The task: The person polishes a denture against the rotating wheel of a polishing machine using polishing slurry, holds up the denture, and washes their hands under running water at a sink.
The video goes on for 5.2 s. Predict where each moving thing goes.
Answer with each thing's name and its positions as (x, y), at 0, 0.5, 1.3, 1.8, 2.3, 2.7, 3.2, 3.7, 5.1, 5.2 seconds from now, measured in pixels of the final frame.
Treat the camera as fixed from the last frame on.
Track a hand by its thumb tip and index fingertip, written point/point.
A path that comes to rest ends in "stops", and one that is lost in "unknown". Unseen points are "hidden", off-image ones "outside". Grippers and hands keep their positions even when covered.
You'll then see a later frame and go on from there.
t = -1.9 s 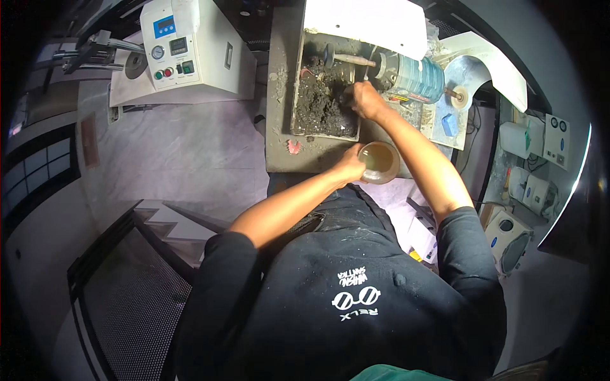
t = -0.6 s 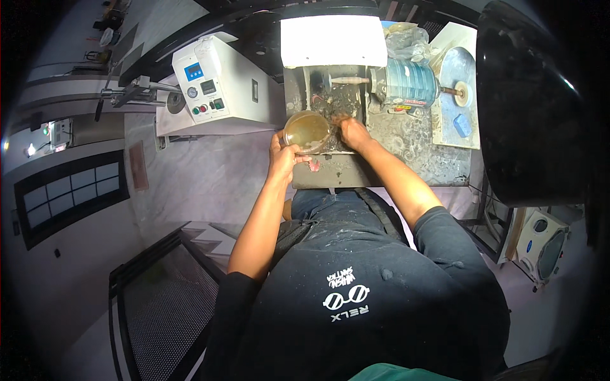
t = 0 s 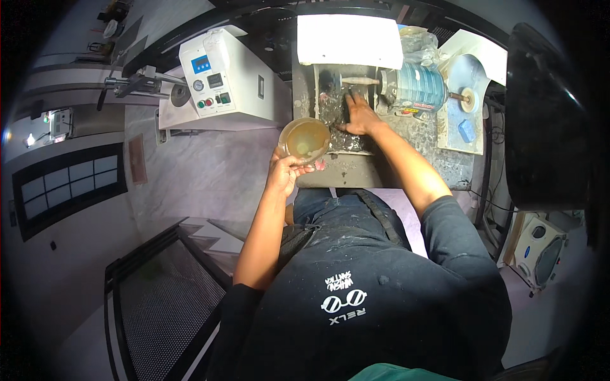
round plastic bowl of murky water: (305, 141) (335, 172) (411, 158) (409, 157) (411, 159) (409, 157) (412, 154) (406, 157) stops
left hand: (300, 160)/(298, 142) (326, 185)/(323, 163) (406, 167)/(407, 157) (391, 153)/(403, 154) (399, 162)/(408, 160) (389, 154)/(400, 154) (402, 176)/(400, 156) (315, 134)/(311, 144) (323, 139)/(321, 140) (326, 137)/(324, 140)
right hand: (343, 125)/(350, 95) (358, 140)/(344, 129) (357, 138)/(358, 117) (361, 127)/(361, 113) (363, 128)/(362, 114) (359, 128)/(358, 113) (357, 131)/(360, 105) (342, 144)/(352, 107) (353, 121)/(345, 112) (353, 113)/(352, 102)

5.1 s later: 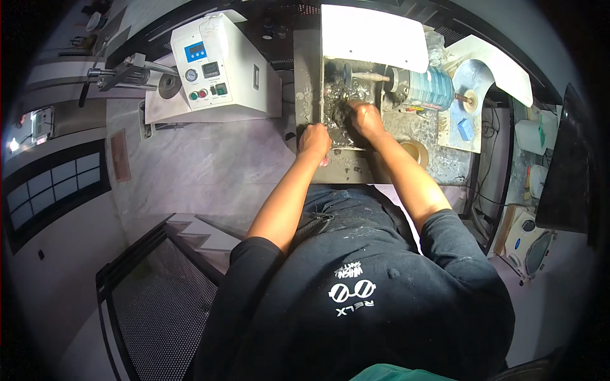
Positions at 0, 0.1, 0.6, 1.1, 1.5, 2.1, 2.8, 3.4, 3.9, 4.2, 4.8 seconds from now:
right hand: (358, 116)/(350, 106) (358, 107)/(357, 96) (346, 127)/(350, 112) (354, 122)/(361, 113) (355, 125)/(361, 117) (357, 124)/(360, 122) (350, 128)/(353, 129) (349, 112)/(357, 94) (331, 128)/(329, 113) (335, 130)/(331, 120) (352, 134)/(351, 127)

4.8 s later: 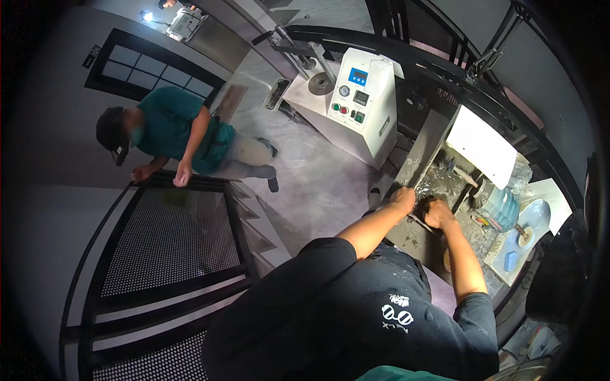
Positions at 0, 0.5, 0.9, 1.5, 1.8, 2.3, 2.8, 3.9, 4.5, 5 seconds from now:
left hand: (411, 197)/(408, 201) (413, 199)/(407, 199) (408, 205)/(399, 205) (410, 195)/(401, 191) (413, 200)/(403, 195) (414, 203)/(404, 197) (414, 203)/(404, 198) (415, 198)/(406, 194) (414, 192)/(410, 187) unknown
right hand: (426, 213)/(428, 208) (425, 213)/(436, 205) (423, 206)/(444, 199) (429, 209)/(449, 200) (426, 209)/(433, 211) (418, 215)/(422, 218) (427, 221)/(436, 229) (420, 208)/(443, 208) (440, 203)/(437, 204) (419, 204)/(428, 186)

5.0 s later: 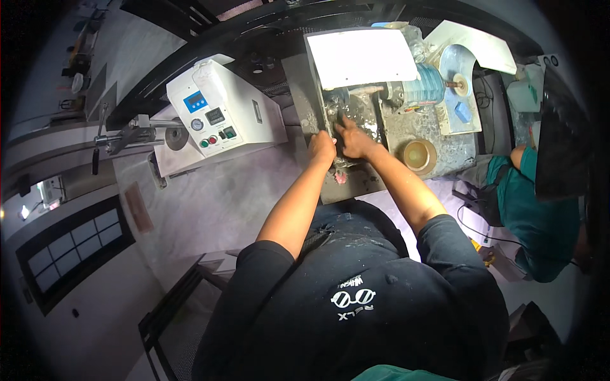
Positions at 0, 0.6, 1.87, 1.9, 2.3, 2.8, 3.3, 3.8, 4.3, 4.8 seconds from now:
pink denture: (340, 177) (340, 177) (323, 174) (322, 174) (314, 165) (317, 163) (315, 162) (317, 163) (320, 171) (325, 156)
right hand: (345, 146)/(338, 124) (360, 143)/(363, 133) (352, 141)/(351, 136) (350, 146)/(350, 143) (358, 137)/(360, 124) (352, 137)/(346, 127) (357, 131)/(357, 134) (355, 150)/(351, 136) (355, 114)/(360, 108) (359, 150)/(367, 139)

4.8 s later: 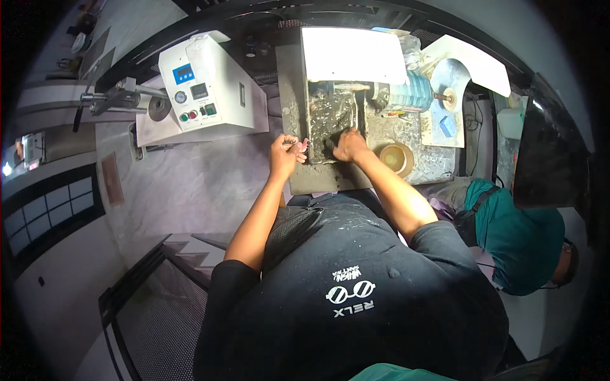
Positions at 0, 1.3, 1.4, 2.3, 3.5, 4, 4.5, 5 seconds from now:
pink denture: (302, 146) (297, 143) (299, 142) (292, 142) (299, 140) (303, 135) (330, 133) (326, 134)
left hand: (300, 143)/(296, 141) (296, 139)/(292, 137) (298, 138)/(295, 135) (292, 139)/(288, 135) (296, 136)/(294, 134) (303, 131)/(300, 127) (327, 128)/(326, 129) (322, 129)/(321, 130)
right hand: (337, 146)/(348, 137) (340, 134)/(336, 119) (346, 137)/(348, 121) (341, 130)/(343, 134) (349, 128)/(349, 122) (335, 132)/(334, 133) (347, 133)/(347, 131) (350, 133)/(350, 130)

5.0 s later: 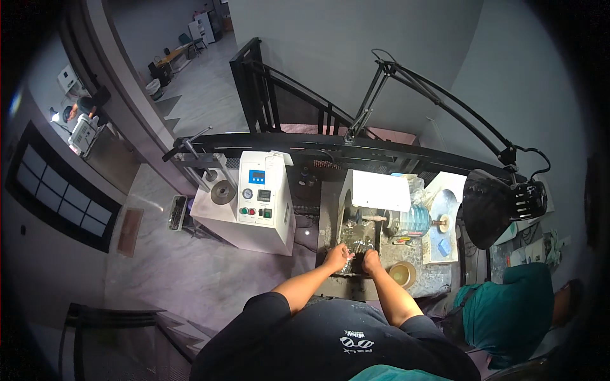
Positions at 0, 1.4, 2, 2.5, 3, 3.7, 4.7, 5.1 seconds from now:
pink denture: (349, 256) (350, 256) (347, 257) (347, 258) (343, 259) (342, 256) (340, 255) (338, 245)
left hand: (346, 252)/(346, 253) (348, 253)/(347, 252) (347, 252)/(345, 252) (348, 251)/(346, 251) (345, 252)/(343, 252) (342, 251)/(341, 250) (341, 249)/(339, 250) (338, 241)/(339, 243)
right hand: (367, 260)/(367, 258) (359, 262)/(361, 259) (354, 265)/(356, 261) (357, 262)/(361, 258) (355, 266)/(354, 260) (352, 265)/(347, 258) (353, 268)/(356, 265) (353, 264)/(351, 247)

